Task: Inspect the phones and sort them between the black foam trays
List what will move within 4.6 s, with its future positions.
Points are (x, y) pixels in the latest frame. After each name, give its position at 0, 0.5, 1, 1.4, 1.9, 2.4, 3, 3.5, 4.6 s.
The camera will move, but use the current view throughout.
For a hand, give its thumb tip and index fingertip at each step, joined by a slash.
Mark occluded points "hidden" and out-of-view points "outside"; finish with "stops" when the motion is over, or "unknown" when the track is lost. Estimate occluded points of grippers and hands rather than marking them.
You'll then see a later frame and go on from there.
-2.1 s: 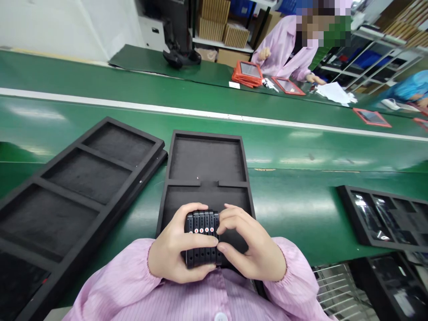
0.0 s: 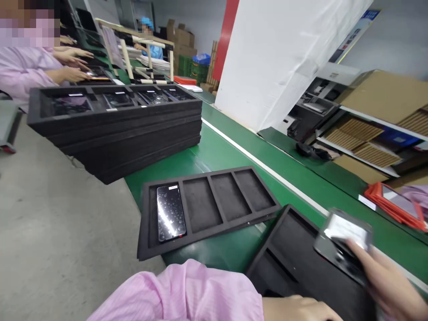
black phone with screen film: hidden (204, 180) (196, 208) stops

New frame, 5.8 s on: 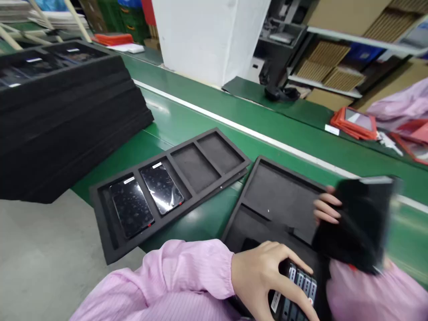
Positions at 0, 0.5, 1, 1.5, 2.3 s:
stack of black phones: (296, 294) (295, 289) (295, 283) (287, 291) (286, 299)
black phone with screen film: hidden (192, 142) (195, 167) (194, 172) (194, 172)

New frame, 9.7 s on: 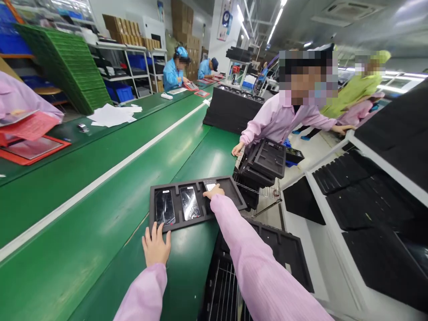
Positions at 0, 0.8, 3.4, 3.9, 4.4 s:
four-slot black foam tray: (197, 200) (199, 196) (233, 162) (233, 162) hidden
gray-backed phone with white label: hidden (227, 180) (249, 175) hidden hidden
left hand: (168, 231)/(162, 223) (167, 230)/(161, 222) outside/(145, 303) unknown
right hand: (208, 188)/(215, 187) (219, 189)/(231, 179) outside outside outside

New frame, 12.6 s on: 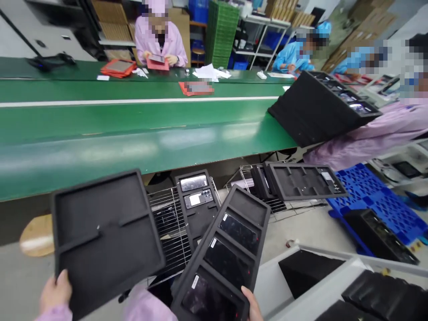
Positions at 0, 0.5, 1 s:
black phone with screen film: (228, 262) (232, 262) (243, 251)
black phone with screen film: (239, 233) (242, 231) (249, 220)
two-compartment black foam tray: (107, 232) (149, 150) (149, 150)
four-slot black foam tray: (232, 248) (235, 248) (245, 238)
left hand: (70, 263)/(71, 256) (127, 182)/(120, 182) (187, 223)/(183, 223)
right hand: (240, 286)/(239, 289) (246, 283)/(246, 286) (256, 269)/(258, 272)

